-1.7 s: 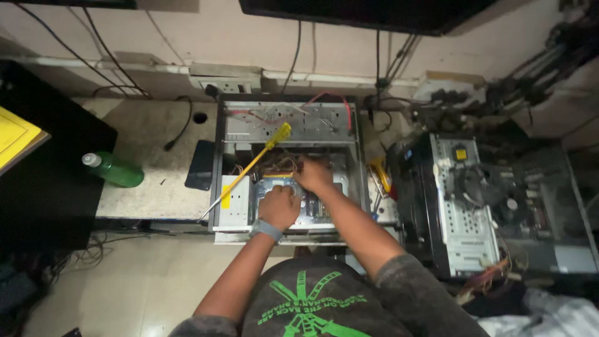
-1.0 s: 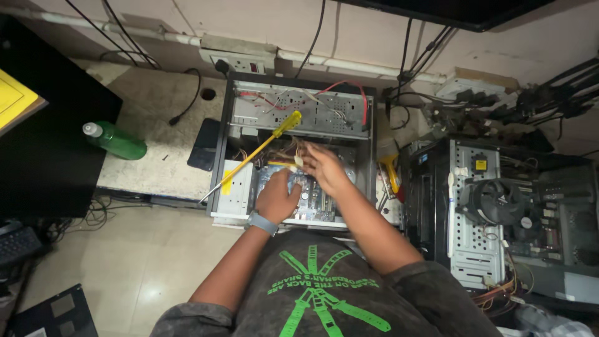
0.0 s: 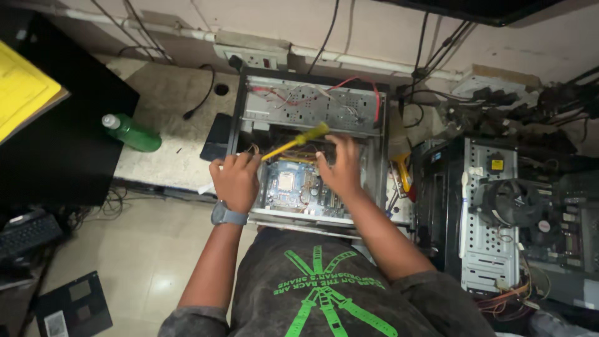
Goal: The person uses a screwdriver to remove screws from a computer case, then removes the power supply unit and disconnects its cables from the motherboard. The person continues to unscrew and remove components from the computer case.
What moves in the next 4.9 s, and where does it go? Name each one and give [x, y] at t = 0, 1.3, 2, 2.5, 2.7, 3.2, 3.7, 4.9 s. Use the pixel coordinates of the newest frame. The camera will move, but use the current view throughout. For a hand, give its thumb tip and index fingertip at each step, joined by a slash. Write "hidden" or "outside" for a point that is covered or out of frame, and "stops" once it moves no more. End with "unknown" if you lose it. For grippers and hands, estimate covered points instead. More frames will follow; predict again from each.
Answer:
long yellow screwdriver: [273, 153] [210, 133] [299, 188] [297, 189] [296, 187] [298, 193] [303, 218] [307, 248]
left hand: [252, 168]/[259, 156] [134, 88]/[168, 92] [276, 187]/[298, 179] [276, 188]/[296, 179] [275, 187]/[297, 178] [284, 194]/[307, 187] [306, 227]/[316, 214] [329, 254]/[349, 252]
right hand: [320, 154]/[330, 135] [327, 238]/[333, 235] [373, 234]/[380, 223] [371, 230]/[379, 220] [371, 232]/[377, 221] [360, 242]/[366, 227] [366, 268]/[372, 255] [372, 293]/[365, 306]

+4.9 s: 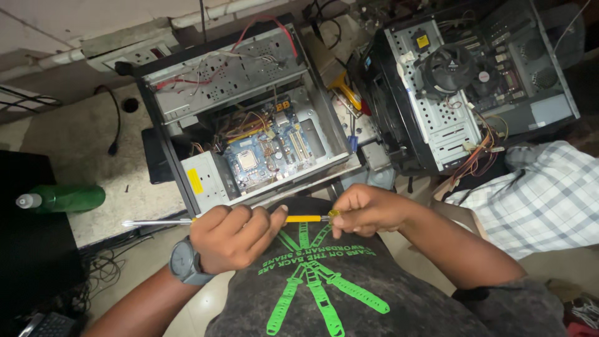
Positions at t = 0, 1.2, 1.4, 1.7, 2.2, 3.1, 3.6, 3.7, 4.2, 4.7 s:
long yellow screwdriver: [257, 220] [296, 203] [289, 180] [288, 161] [252, 213] [268, 260] [266, 256] stops
left hand: [267, 217]/[282, 205] [322, 197]/[332, 186] [305, 192]/[320, 173] [249, 199]/[245, 188] [229, 205]/[240, 191] [253, 230]/[259, 224] [251, 227]/[257, 221] stops
right hand: [338, 222]/[341, 236] [357, 207]/[356, 241] [349, 201]/[339, 228] [329, 186]/[319, 202] [294, 229]/[291, 236] [288, 293]/[280, 298] [286, 291]/[278, 297] [286, 291]/[277, 298] stops

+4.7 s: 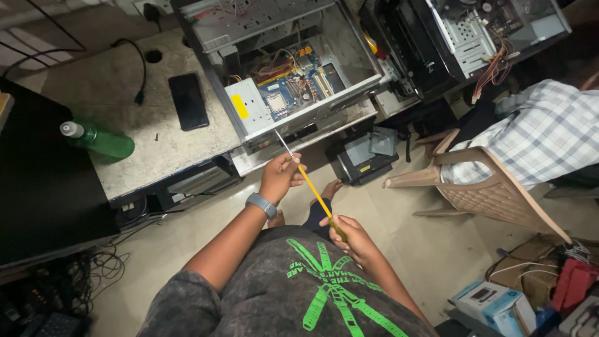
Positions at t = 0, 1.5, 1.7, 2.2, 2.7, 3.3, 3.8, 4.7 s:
left hand: [296, 159]/[299, 156] [295, 161]/[298, 157] [296, 159]/[300, 154] [296, 159]/[299, 153] [299, 161]/[299, 156] [295, 161]/[298, 152] [297, 163]/[298, 152] [293, 157]/[295, 144]
right hand: [336, 215]/[324, 225] [337, 222]/[322, 233] [331, 222]/[322, 224] [332, 222]/[327, 213] [333, 230]/[332, 222] [334, 226]/[325, 225] stops

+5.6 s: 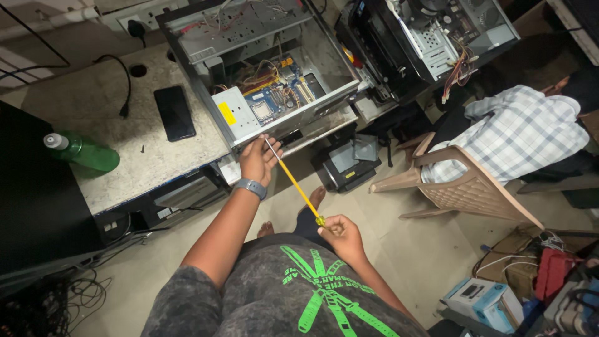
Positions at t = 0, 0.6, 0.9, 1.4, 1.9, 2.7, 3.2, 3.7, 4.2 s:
long yellow screwdriver: [297, 185] [300, 185] [300, 188] [304, 198] [304, 206] [304, 210] [296, 210] [288, 207] [288, 210]
left hand: [261, 137]/[267, 137] [262, 138]/[269, 136] [263, 136]/[269, 134] [264, 151]/[270, 151] [164, 166]/[164, 169] [260, 187]/[265, 185] [270, 180]/[270, 177] [261, 176]/[260, 175] [260, 174]/[259, 175]
right hand: [320, 230]/[326, 223] [322, 229]/[326, 223] [324, 233]/[326, 224] [335, 242]/[337, 233] [338, 240]/[339, 232] [332, 244]/[332, 237] [325, 245]/[318, 244] [318, 243]/[311, 245] [321, 242]/[310, 250]

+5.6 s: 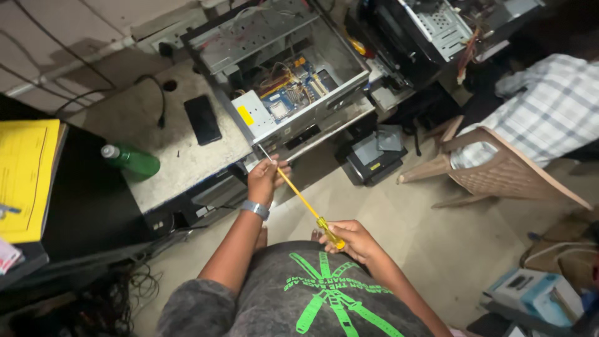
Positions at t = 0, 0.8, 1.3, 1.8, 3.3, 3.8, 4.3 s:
right hand: [332, 226]/[321, 228] [331, 231]/[316, 235] [324, 229]/[322, 223] [332, 231]/[315, 237] [323, 237]/[329, 227] [325, 239]/[317, 242] [325, 238]/[322, 235]

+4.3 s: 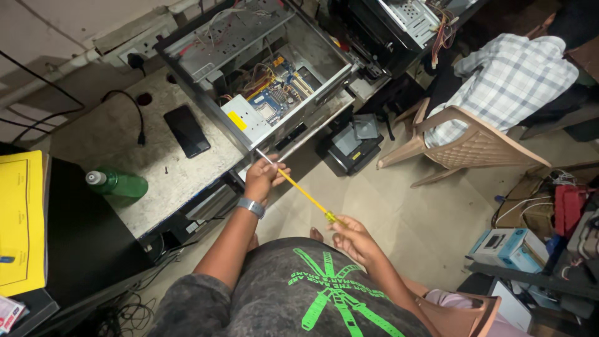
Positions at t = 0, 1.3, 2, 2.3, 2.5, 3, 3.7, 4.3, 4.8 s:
long yellow screwdriver: [304, 192] [302, 193] [321, 219] [331, 221] [330, 213] [318, 205] [311, 196] stops
left hand: [275, 165]/[278, 159] [258, 151]/[264, 151] [236, 175]/[235, 176] [188, 173]/[188, 181] [182, 172]/[183, 181] [283, 185]/[284, 182] [287, 168]/[283, 163] stops
right hand: [338, 224]/[333, 222] [331, 231]/[330, 223] [350, 252]/[350, 244] [351, 254]/[352, 247] [351, 247]/[352, 240] [342, 231]/[340, 226] [337, 220]/[330, 219] stops

